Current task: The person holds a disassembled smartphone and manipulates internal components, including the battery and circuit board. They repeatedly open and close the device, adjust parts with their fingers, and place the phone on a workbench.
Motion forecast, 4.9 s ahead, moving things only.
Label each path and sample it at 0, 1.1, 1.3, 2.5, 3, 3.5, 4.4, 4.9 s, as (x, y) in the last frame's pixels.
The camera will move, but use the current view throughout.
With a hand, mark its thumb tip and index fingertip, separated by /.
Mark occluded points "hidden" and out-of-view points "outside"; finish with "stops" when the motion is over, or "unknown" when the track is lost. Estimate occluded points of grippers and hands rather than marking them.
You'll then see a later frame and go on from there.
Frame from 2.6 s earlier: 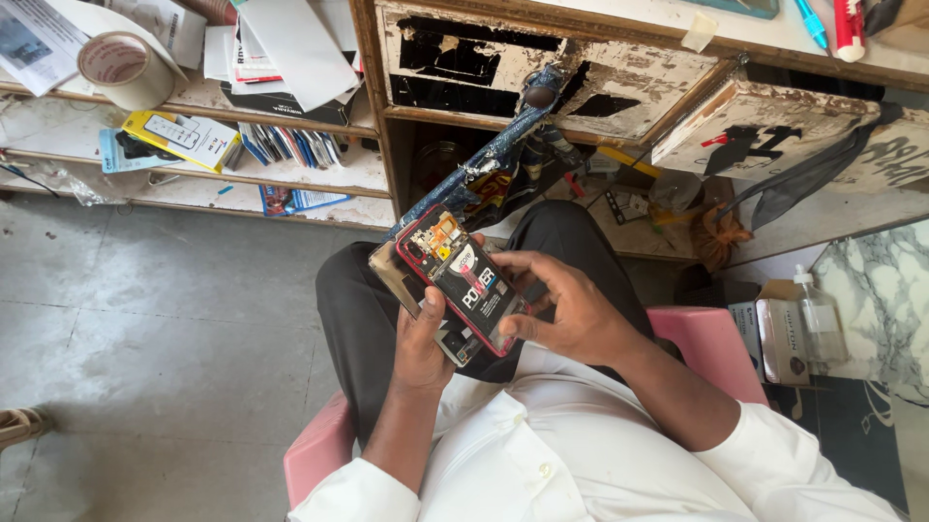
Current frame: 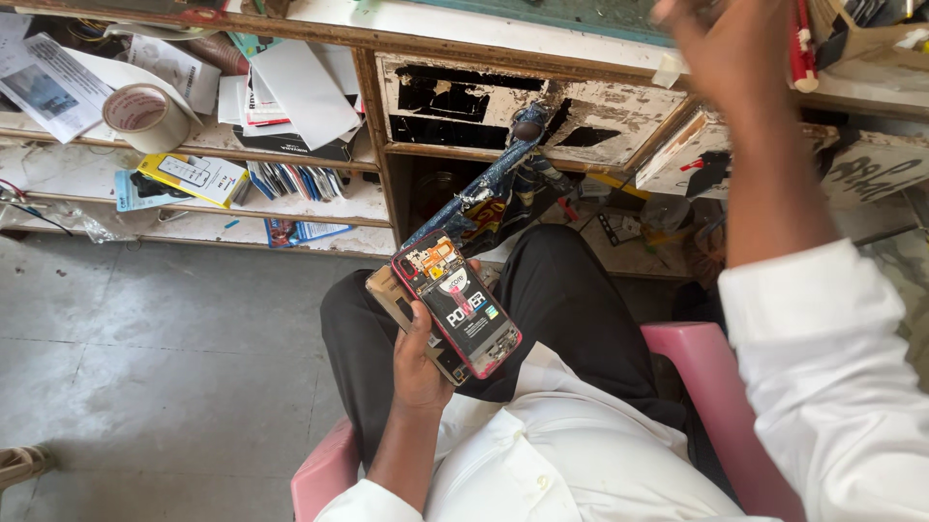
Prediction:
red smartphone with exposed battery: (457, 304) (442, 287) (438, 287) (370, 286) (404, 299) (426, 308) (445, 305) (441, 293)
dark phone body with beige frame: (411, 320) (406, 314) (403, 310) outside hidden hidden hidden hidden
left hand: (415, 302)/(443, 269) (431, 300)/(410, 265) (429, 300)/(406, 273) (344, 302)/(331, 260) (376, 308)/(375, 265) (398, 311)/(404, 268) (415, 301)/(427, 260) (391, 294)/(424, 258)
right hand: (633, 7)/(628, 6) (465, 368)/(507, 246) (462, 370)/(491, 250) outside unknown

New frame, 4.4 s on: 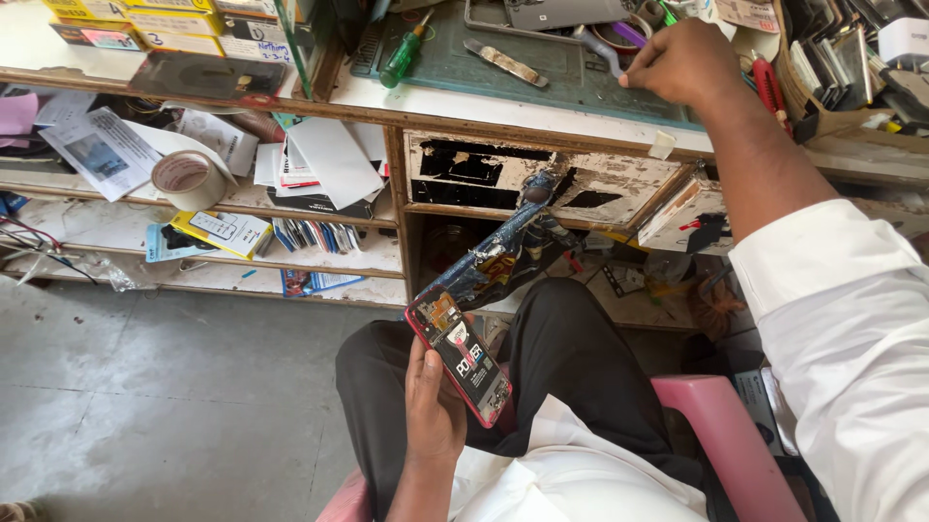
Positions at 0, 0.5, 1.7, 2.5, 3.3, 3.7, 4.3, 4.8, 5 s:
red smartphone with exposed battery: (459, 355) (454, 343) (449, 346) (474, 353) (492, 360) stops
left hand: (430, 351)/(441, 311) (406, 344)/(438, 308) (458, 335)/(440, 318) (494, 347)/(473, 324) (513, 356)/(497, 335) stops
right hand: (585, 72)/(606, 60) (625, 82)/(636, 80) (501, 379)/(499, 373) (508, 340)/(503, 317) (515, 346)/(510, 329) stops

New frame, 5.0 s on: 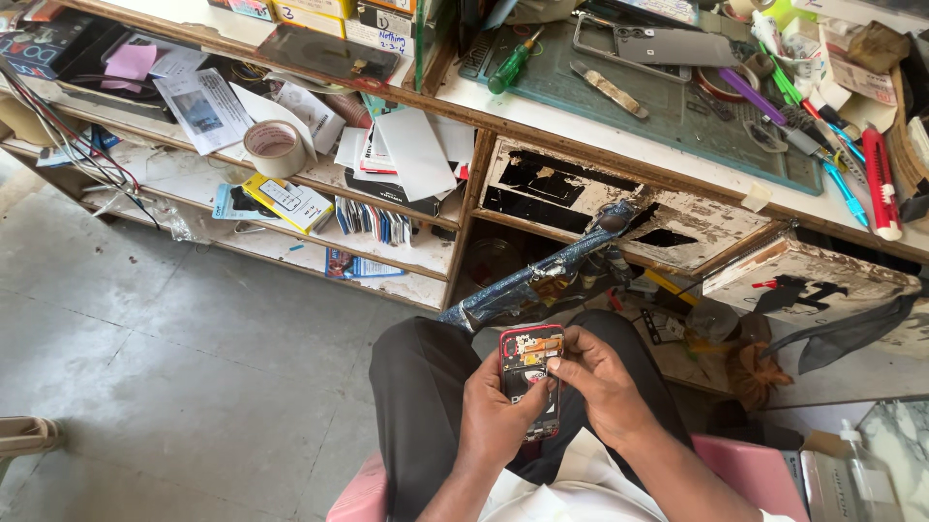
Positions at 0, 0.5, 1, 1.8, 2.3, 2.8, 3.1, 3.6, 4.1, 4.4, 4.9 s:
left hand: (550, 379)/(540, 353) (545, 380)/(535, 356) (549, 381)/(536, 355) (546, 379)/(534, 357) (543, 374)/(534, 353) (537, 372)/(527, 350) (537, 374)/(524, 349) (536, 374)/(519, 348) (540, 379)/(527, 354) (542, 380)/(528, 355) (543, 379)/(534, 358)
right hand: (554, 364)/(551, 351) (552, 366)/(548, 348) (556, 373)/(550, 350) (552, 369)/(545, 351) (546, 367)/(541, 348) (538, 362)/(531, 349) (536, 362)/(529, 349) (536, 362)/(530, 348) (545, 373)/(537, 352) stops

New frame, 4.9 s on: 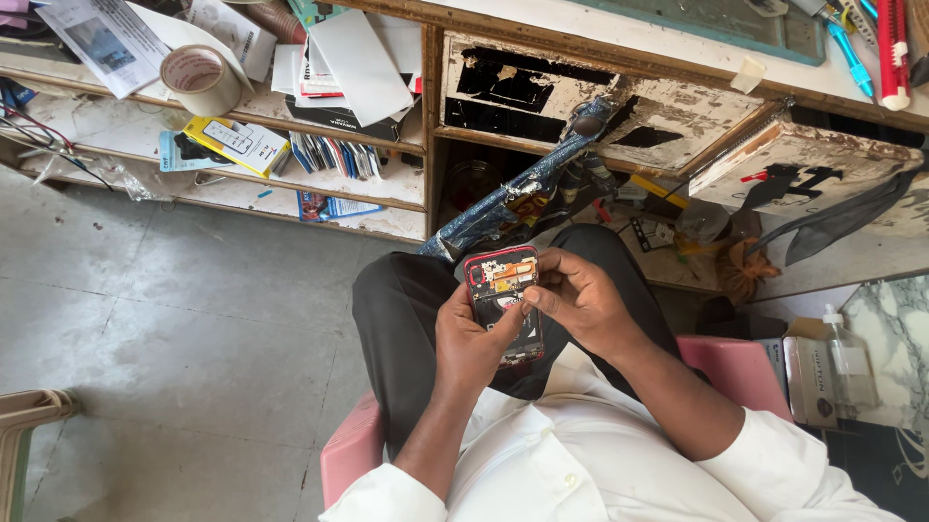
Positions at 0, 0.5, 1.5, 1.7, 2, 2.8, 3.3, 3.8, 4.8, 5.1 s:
left hand: (528, 303)/(517, 282) (527, 303)/(516, 283) (522, 298)/(512, 279) (521, 297)/(512, 280) (524, 299)/(513, 276) (520, 297)/(508, 276) (518, 299)/(504, 275) (519, 299)/(501, 271) (528, 303)/(513, 278) (529, 303)/(514, 280)

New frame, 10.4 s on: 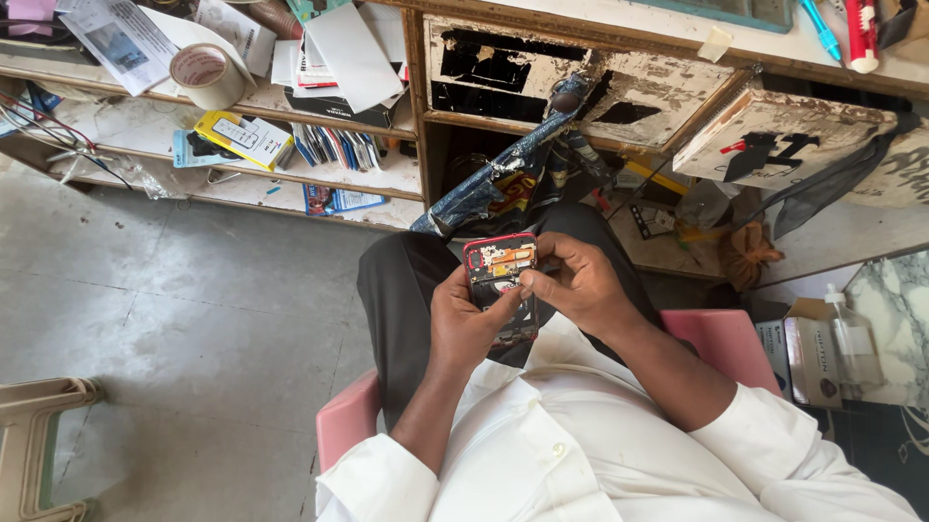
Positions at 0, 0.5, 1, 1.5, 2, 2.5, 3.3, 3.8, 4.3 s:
red smartphone with exposed battery: (502, 289) (499, 290) (486, 240) (560, 299) (559, 296) stops
left hand: (524, 289)/(515, 267) (520, 289)/(508, 268) (475, 235)/(469, 216) (538, 308)/(533, 279) (551, 295)/(552, 282) stops
right hand: (527, 279)/(520, 265) (520, 275)/(515, 265) (525, 286)/(514, 261) (580, 281)/(573, 260) (572, 285)/(565, 265) (567, 286)/(560, 267) (567, 284)/(564, 271) (568, 283)/(569, 268) (564, 287)/(559, 268)

